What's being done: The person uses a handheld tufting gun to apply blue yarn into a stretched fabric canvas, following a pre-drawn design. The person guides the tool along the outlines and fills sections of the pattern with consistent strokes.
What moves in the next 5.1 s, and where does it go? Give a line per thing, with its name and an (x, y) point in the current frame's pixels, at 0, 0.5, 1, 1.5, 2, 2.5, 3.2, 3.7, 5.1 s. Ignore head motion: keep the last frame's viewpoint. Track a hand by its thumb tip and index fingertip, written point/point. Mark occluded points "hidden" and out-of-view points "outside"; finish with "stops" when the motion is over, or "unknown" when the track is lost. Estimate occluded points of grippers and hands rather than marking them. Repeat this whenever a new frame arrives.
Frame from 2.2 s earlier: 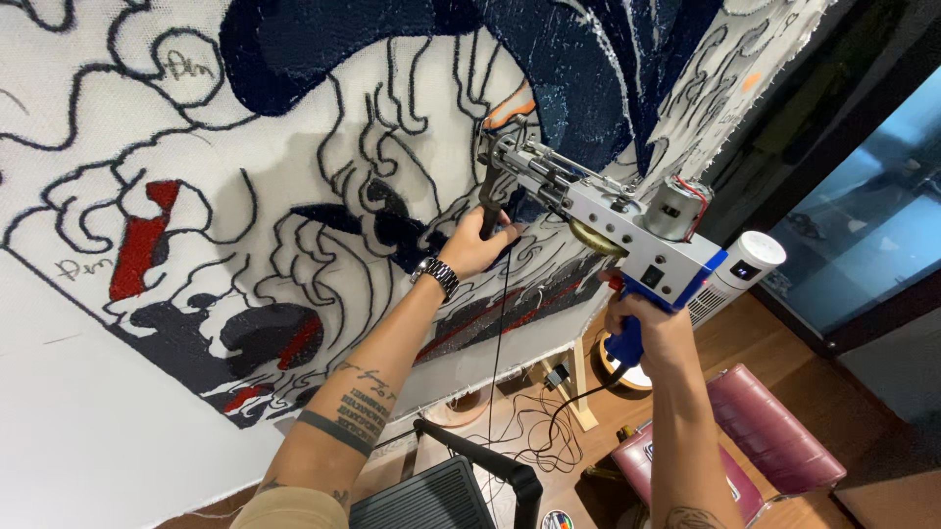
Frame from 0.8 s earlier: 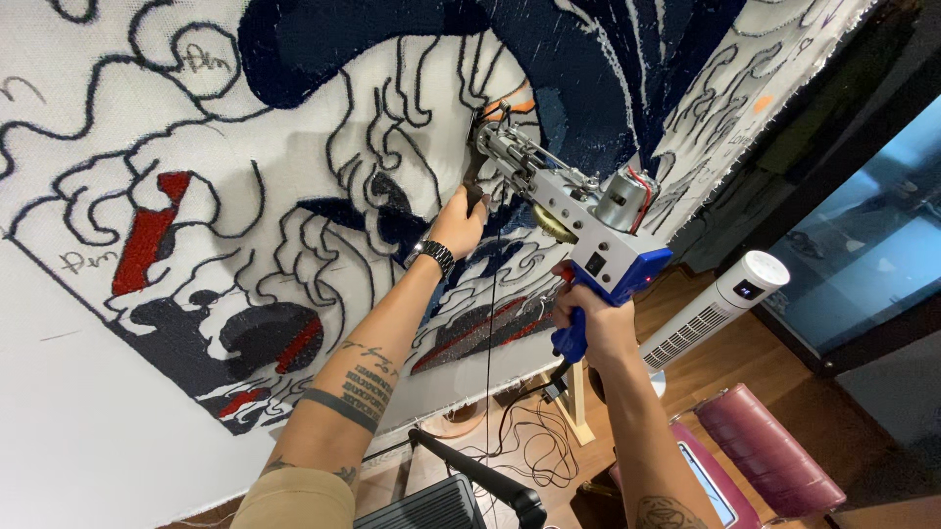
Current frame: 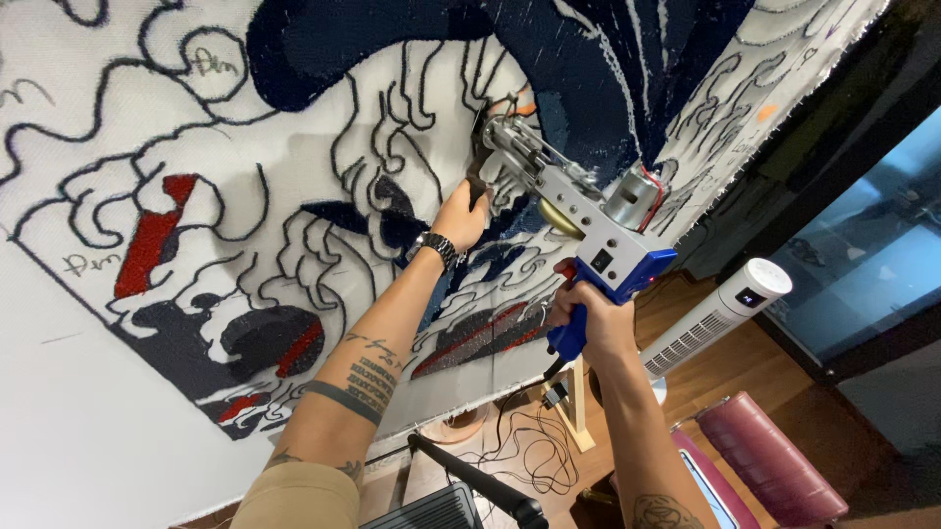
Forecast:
blue and silver tufting gun: (585, 231) (596, 236) (620, 261) (639, 274) (628, 274) (613, 266) (582, 242) (555, 244) (565, 238)
left hand: (495, 194)/(470, 182) (489, 203)/(486, 197) (535, 226)/(526, 226) (559, 238)/(551, 235) (539, 250)/(532, 253) (529, 248)/(522, 248) (513, 224)/(504, 220) (498, 216)/(493, 212) (473, 210)/(460, 211)
right hand: (562, 298)/(556, 273) (575, 314)/(559, 279) (602, 339)/(605, 334) (662, 376)/(621, 341) (628, 360)/(607, 325) (610, 358)/(599, 326) (575, 313)/(570, 292) (562, 311)/(564, 309) (538, 310)/(524, 278)

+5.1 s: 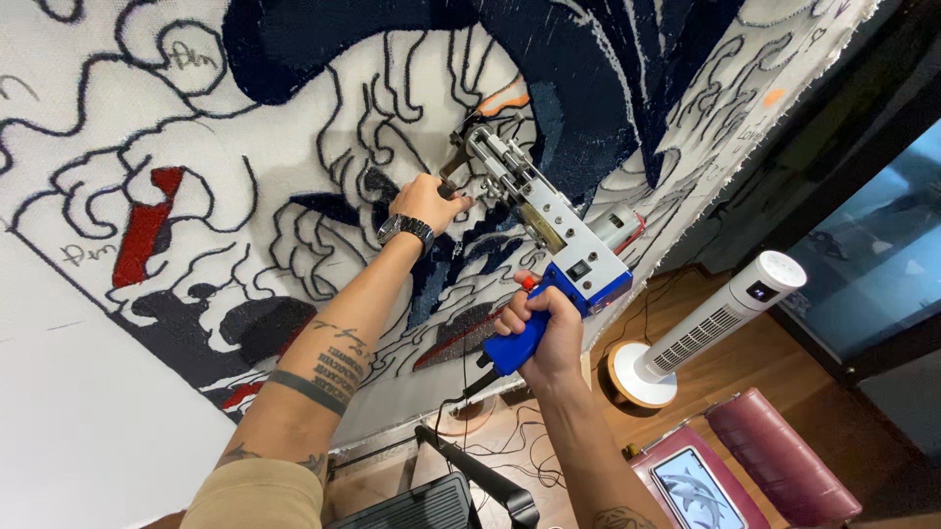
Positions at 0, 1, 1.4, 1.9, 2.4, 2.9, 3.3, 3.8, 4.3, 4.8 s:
blue and silver tufting gun: (560, 232) (572, 227) (579, 232) (571, 241) (638, 261) (645, 266) (642, 266) (629, 271) (627, 269) (626, 263)
left hand: (469, 205)/(457, 206) (472, 194)/(461, 201) (482, 201)/(470, 209) (491, 210)/(477, 209) (487, 166)/(471, 161) (469, 138)/(464, 136) (464, 135)/(459, 136) (470, 141)/(466, 135) (484, 159)/(486, 142) (476, 185)/(485, 131)
right hand: (530, 306)/(517, 273) (542, 295)/(531, 270) (552, 304)/(535, 269) (542, 313)/(537, 282) (620, 352)/(613, 319) (632, 356)/(626, 320) (634, 355)/(619, 319) (627, 358)/(612, 316) stops

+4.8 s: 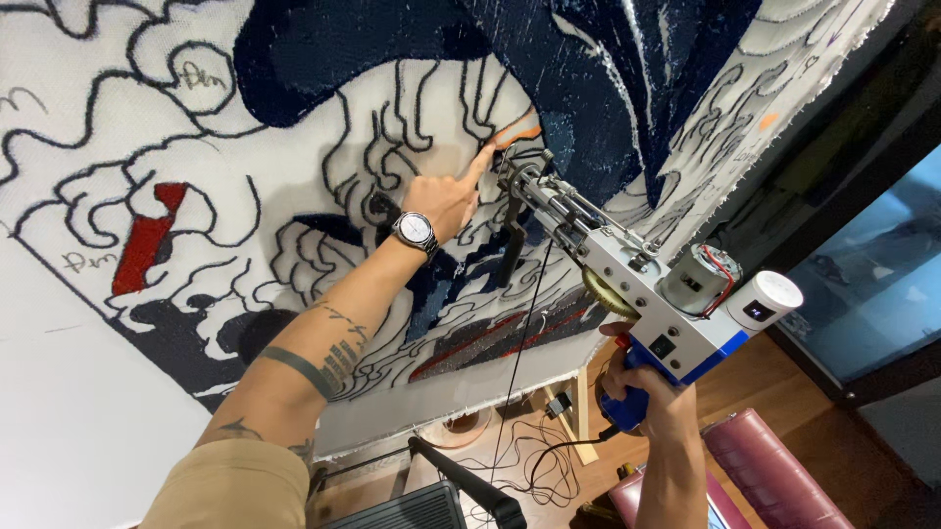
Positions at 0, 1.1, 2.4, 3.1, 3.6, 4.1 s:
blue and silver tufting gun: (625, 282) (618, 280) (615, 265) (592, 253) (608, 260) (615, 268)
left hand: (479, 198)/(489, 147) (545, 248)/(542, 242) (526, 234)/(505, 228) (492, 220)/(488, 216) (516, 224)/(513, 223) (517, 227)/(517, 225)
right hand: (623, 374)/(604, 332) (613, 376)/(598, 328) (608, 361)/(598, 314) (585, 339)/(579, 297) (599, 359)/(588, 323) (608, 363)/(588, 316)

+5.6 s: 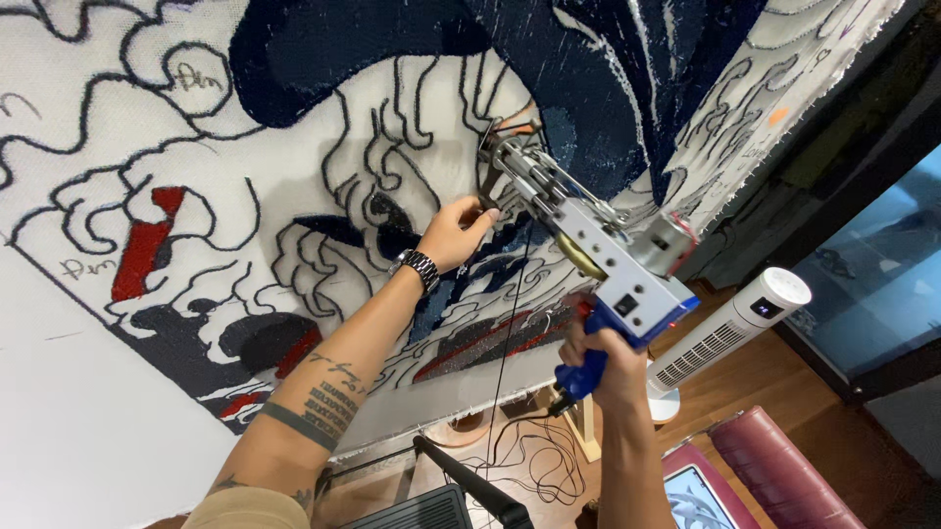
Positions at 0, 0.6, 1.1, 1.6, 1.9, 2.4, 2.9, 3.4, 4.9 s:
blue and silver tufting gun: (600, 253) (624, 266) (625, 269) (617, 260) (597, 245) (558, 251) (571, 250) (577, 240) (648, 290)
left hand: (494, 210)/(492, 212) (513, 220)/(498, 236) (508, 218)/(499, 232) (497, 212)/(490, 226) (484, 192)/(476, 215) (463, 176)/(455, 199) (466, 186)/(448, 195) (468, 180)/(447, 198) (559, 250)/(560, 250)
right hand: (585, 343)/(572, 306) (618, 356)/(592, 317) (620, 360)/(594, 321) (614, 355)/(579, 305) (589, 335)/(556, 285) (531, 329)/(523, 295) (535, 314)/(522, 284) (547, 313)/(537, 286) (632, 373)/(613, 339)

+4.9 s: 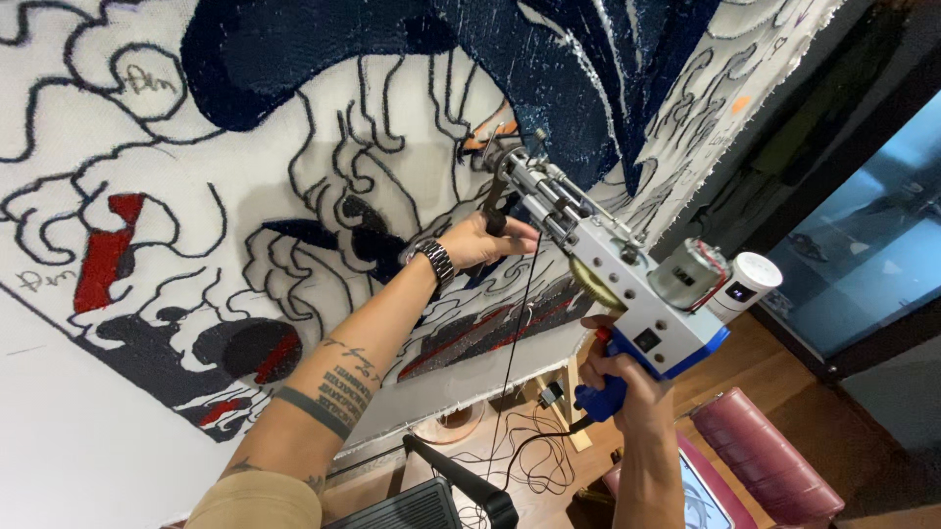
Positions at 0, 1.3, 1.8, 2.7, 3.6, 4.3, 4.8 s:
blue and silver tufting gun: (617, 279) (599, 244) (575, 231) (567, 220) (590, 216) (601, 211) (653, 253)
left hand: (532, 243)/(533, 243) (512, 231)/(506, 224) (500, 209)/(488, 207) (491, 194)/(474, 211) (510, 188)/(480, 198) (530, 183)/(506, 183) (515, 206)/(508, 169)
right hand: (603, 361)/(585, 328) (589, 334)/(573, 299) (554, 315)/(550, 278) (544, 302)/(534, 273) (562, 294)/(553, 262) (585, 291)/(573, 257) (647, 329)/(653, 280)

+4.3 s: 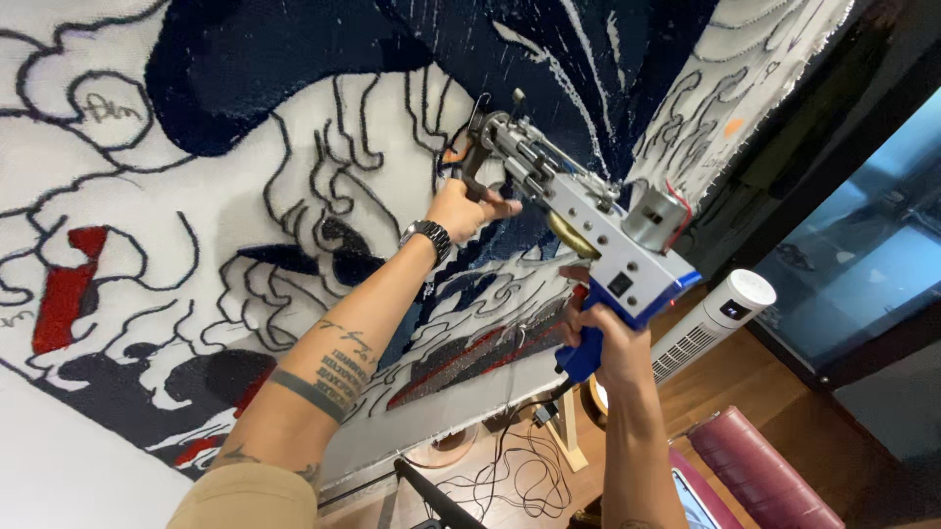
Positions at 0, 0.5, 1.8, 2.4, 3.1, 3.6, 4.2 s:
blue and silver tufting gun: (594, 235) (648, 280) (670, 297) (641, 299) (634, 308) (642, 304) (640, 299)
black yarn strand: (556, 335) (556, 335) (556, 335) (556, 335) (524, 358) (523, 358) (512, 354)
left hand: (521, 205)/(496, 205) (505, 230)/(498, 191) (459, 162)/(437, 165) (443, 159)/(431, 164) (544, 312)/(543, 315) (536, 340)/(536, 342) (536, 342)/(522, 323)
right hand: (580, 319)/(566, 283) (645, 360)/(650, 308) (657, 377)/(667, 330) (638, 381)/(643, 327) (630, 387)/(627, 333) (636, 390)/(635, 345) (636, 390)/(630, 348)

